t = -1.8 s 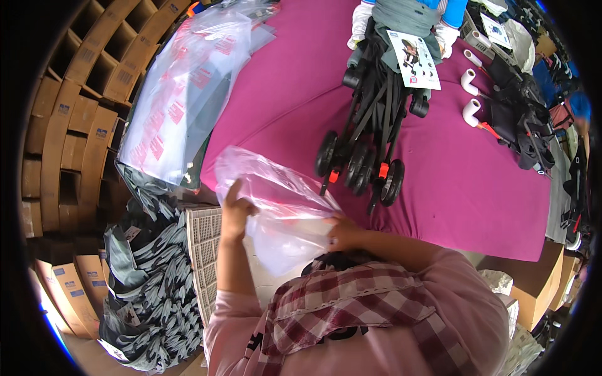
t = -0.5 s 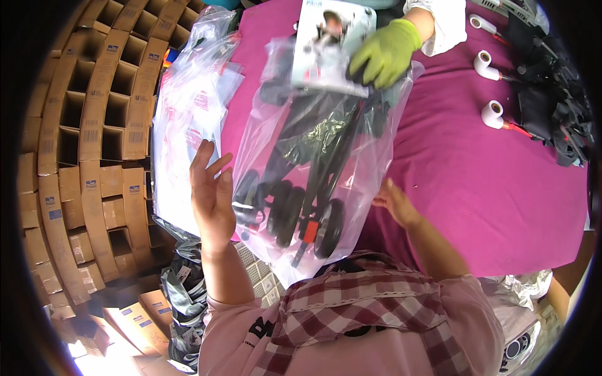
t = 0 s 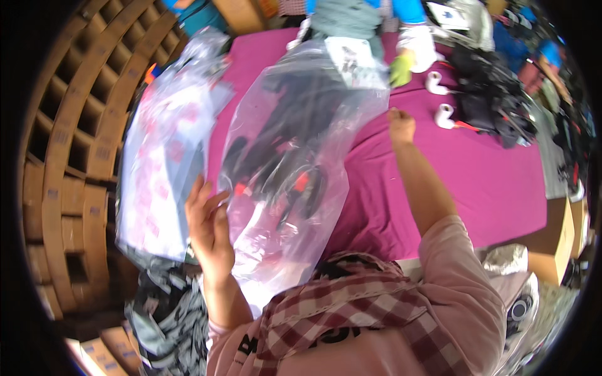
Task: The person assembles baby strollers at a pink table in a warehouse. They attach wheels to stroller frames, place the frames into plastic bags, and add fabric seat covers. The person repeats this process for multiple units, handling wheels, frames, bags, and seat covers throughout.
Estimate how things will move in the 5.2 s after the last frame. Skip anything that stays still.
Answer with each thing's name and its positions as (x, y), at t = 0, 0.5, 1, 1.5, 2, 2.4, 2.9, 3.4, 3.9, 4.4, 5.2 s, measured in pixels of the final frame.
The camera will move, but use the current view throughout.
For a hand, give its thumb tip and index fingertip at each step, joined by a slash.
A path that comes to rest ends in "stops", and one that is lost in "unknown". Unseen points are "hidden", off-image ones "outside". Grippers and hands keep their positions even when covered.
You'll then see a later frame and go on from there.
black folded stroller frame with white handles: hidden hidden hidden (558, 138) (510, 187) (507, 193) (496, 186) (496, 191) (477, 188) (487, 182) (449, 188)
left hand: (214, 214)/(205, 191) (325, 175)/(328, 152) (427, 108)/(425, 93) (427, 135)/(425, 120) (346, 197)/(345, 192) (323, 216)/(323, 209) (340, 220)/(341, 214) (473, 163)/(475, 153) (431, 176)/(436, 174) (432, 162)/(434, 158) (400, 171)/(400, 159)
right hand: (369, 117)/(366, 123) (383, 121)/(379, 128) (454, 199)/(451, 201) (448, 199)/(447, 197) (492, 219)/(493, 223) (422, 258)/(426, 251) (424, 235)/(428, 236) (438, 212)/(443, 214) (394, 227)/(397, 227) (486, 179)/(493, 168) (489, 224)/(491, 232)

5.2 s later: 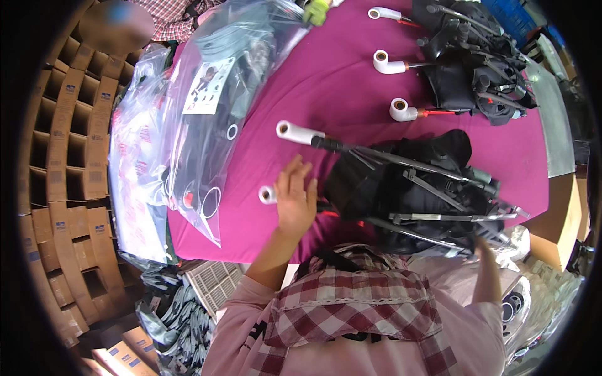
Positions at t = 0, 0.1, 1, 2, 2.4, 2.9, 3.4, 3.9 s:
black folded stroller frame with white handles: (409, 193) (389, 190) (344, 204) stops
grey-green fabric stroller canopy with tag: hidden hidden hidden (161, 323) (159, 325) (99, 289) (121, 237) (169, 209)
left hand: (318, 186)/(315, 173) (302, 194)/(298, 177) (248, 224)/(248, 217) (178, 339)/(185, 350) (169, 342)/(175, 345) (119, 316)/(106, 316) (109, 269)/(95, 268) (149, 241)/(140, 214)
right hand: (477, 223)/(481, 231) (460, 228)/(465, 234) (410, 240)/(421, 235) (237, 199)/(231, 183) (187, 254)/(183, 249) (173, 265)/(159, 253) (192, 253)/(170, 230) (244, 245)/(244, 216)

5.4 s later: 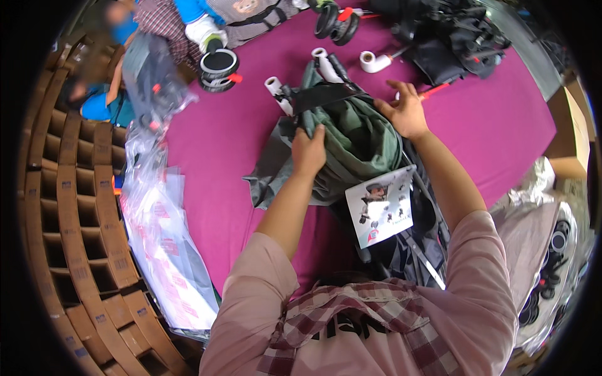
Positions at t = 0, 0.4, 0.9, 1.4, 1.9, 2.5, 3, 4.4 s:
black folded stroller frame with white handles: (390, 211) (401, 201) (364, 200) (311, 140) stops
grey-green fabric stroller canopy with tag: (334, 141) (230, 93) stops
black double wheel with red brake: hidden hidden hidden hidden hidden hidden (549, 269) (365, 237)
black double wheel with red brake: hidden hidden hidden hidden hidden (508, 280) (555, 270) (424, 169)
left hand: (317, 124)/(309, 129) (277, 212)/(281, 204) (427, 290)/(432, 285) (457, 288)/(459, 282) (476, 282)/(478, 275) (467, 284)/(469, 276) (435, 288)/(437, 279) (360, 249)/(347, 241)
right hand: (387, 105)/(389, 88) (468, 260)/(464, 268) (433, 289)/(444, 275) (527, 304)/(530, 305) (509, 309)/(514, 303) (489, 296)/(490, 286) (538, 277)/(544, 276) (421, 196)/(412, 178)

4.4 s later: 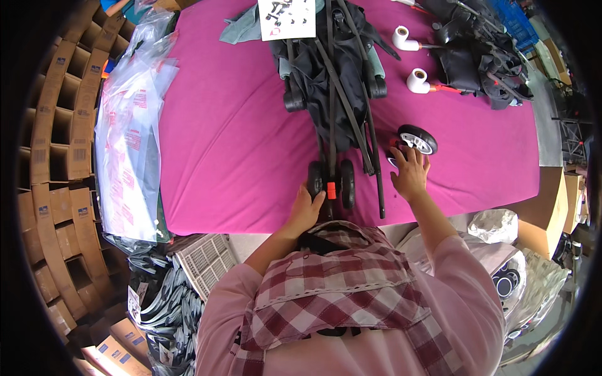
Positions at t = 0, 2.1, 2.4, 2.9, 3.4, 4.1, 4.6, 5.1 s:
black double wheel with red brake: (331, 185) (247, 182) stops
black double wheel with red brake: (411, 146) (277, 200) (283, 200) stops
clear plastic bag: (136, 132) (116, 161) (122, 168) (162, 202) (88, 240) (166, 306) (178, 317) outside
left hand: (322, 193)/(311, 183) (168, 182)/(166, 174) (171, 227)/(172, 225) (165, 164)/(144, 161) (158, 257)/(143, 245) (185, 300)/(179, 292) (208, 324)/(201, 322) (222, 375)/outside
right hand: (399, 168)/(398, 146) (242, 181)/(239, 170) (198, 191)/(198, 188) (204, 211)/(203, 208) (180, 184)/(149, 161) (165, 251)/(152, 252) (155, 251)/(161, 240) (160, 366)/(148, 368)

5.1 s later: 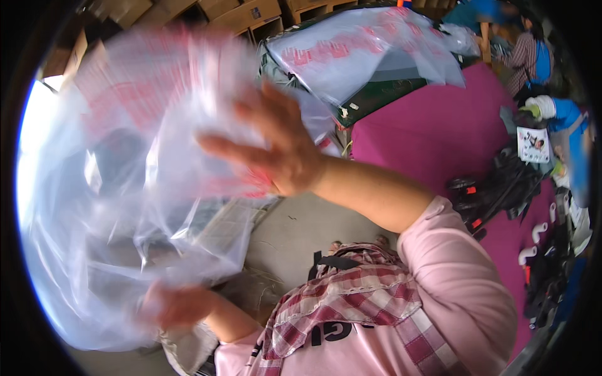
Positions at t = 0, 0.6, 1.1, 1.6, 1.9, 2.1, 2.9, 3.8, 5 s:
black folded stroller frame with white handles: (544, 282) (544, 282) (544, 282) (544, 282) (544, 282) (544, 282) (544, 282) (544, 282) (543, 296)
clear plastic bag: (141, 188) (362, 166) (419, 182) (406, 139) (449, 200) (469, 211) (498, 185) (506, 159) (506, 159)
left hand: (199, 249)/(186, 243) (329, 167)/(335, 136) (380, 171)/(392, 141) (357, 122)/(352, 96) (445, 162)/(447, 146) (471, 154)/(471, 142) (538, 153)/(539, 139) (526, 153)/(530, 146) (518, 266)/(516, 263)
right hand: (254, 155)/(232, 125) (352, 238)/(355, 220) (412, 158)/(417, 143) (397, 186)/(399, 184) (437, 257)/(438, 251) (463, 270)/(464, 262) (534, 208)/(532, 207) (516, 233)/(509, 234) (548, 279)/(544, 284)

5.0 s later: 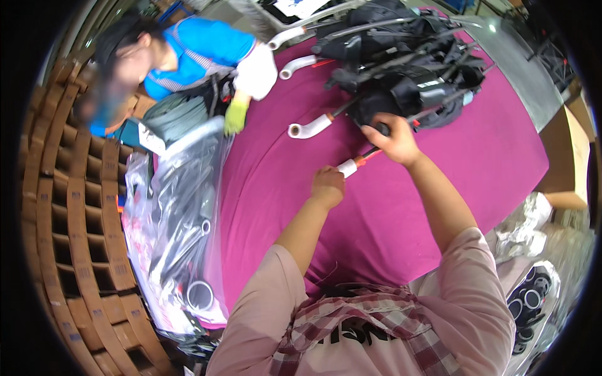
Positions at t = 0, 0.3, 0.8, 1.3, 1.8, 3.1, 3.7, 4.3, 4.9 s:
black folded stroller frame with white handles: (186, 211) (186, 211) (186, 211) (186, 211) (186, 211) (186, 211) (218, 220) (195, 202) (195, 215)
black folded stroller frame with white handles: (414, 96) (409, 136) (313, 276) (327, 247) (349, 243) (365, 222) (395, 210) (373, 233) (282, 216)
grey-green fabric stroller canopy with tag: (177, 115) (177, 115) (177, 115) (177, 115) (177, 115) (177, 115) (204, 119) (200, 121) (175, 135)
black double wheel with red brake: (192, 287) (192, 287) (192, 287) (192, 287) (192, 287) (192, 287) (194, 285) (172, 268) (179, 278)
black double wheel with red brake: (196, 296) (196, 296) (196, 296) (196, 296) (196, 296) (196, 296) (232, 290) (193, 276) (210, 277)
clear plastic bag: (188, 221) (188, 221) (188, 221) (188, 221) (188, 221) (188, 221) (215, 224) (194, 207) (192, 221)
left hand: (342, 182)/(339, 182) (357, 241)/(351, 238) (246, 291)/(246, 281) (254, 266)/(250, 259) (287, 281)/(281, 270) (280, 299)/(276, 290) (259, 280)/(251, 272) (211, 270)/(206, 265) (238, 281)/(235, 272)
right hand: (366, 131)/(376, 133) (400, 213)/(404, 215) (261, 345)/(269, 341) (261, 312)/(266, 309) (295, 325)/(303, 322) (443, 186)/(450, 184) (450, 268)/(446, 272) (406, 299)/(406, 296) (274, 283)/(294, 282)

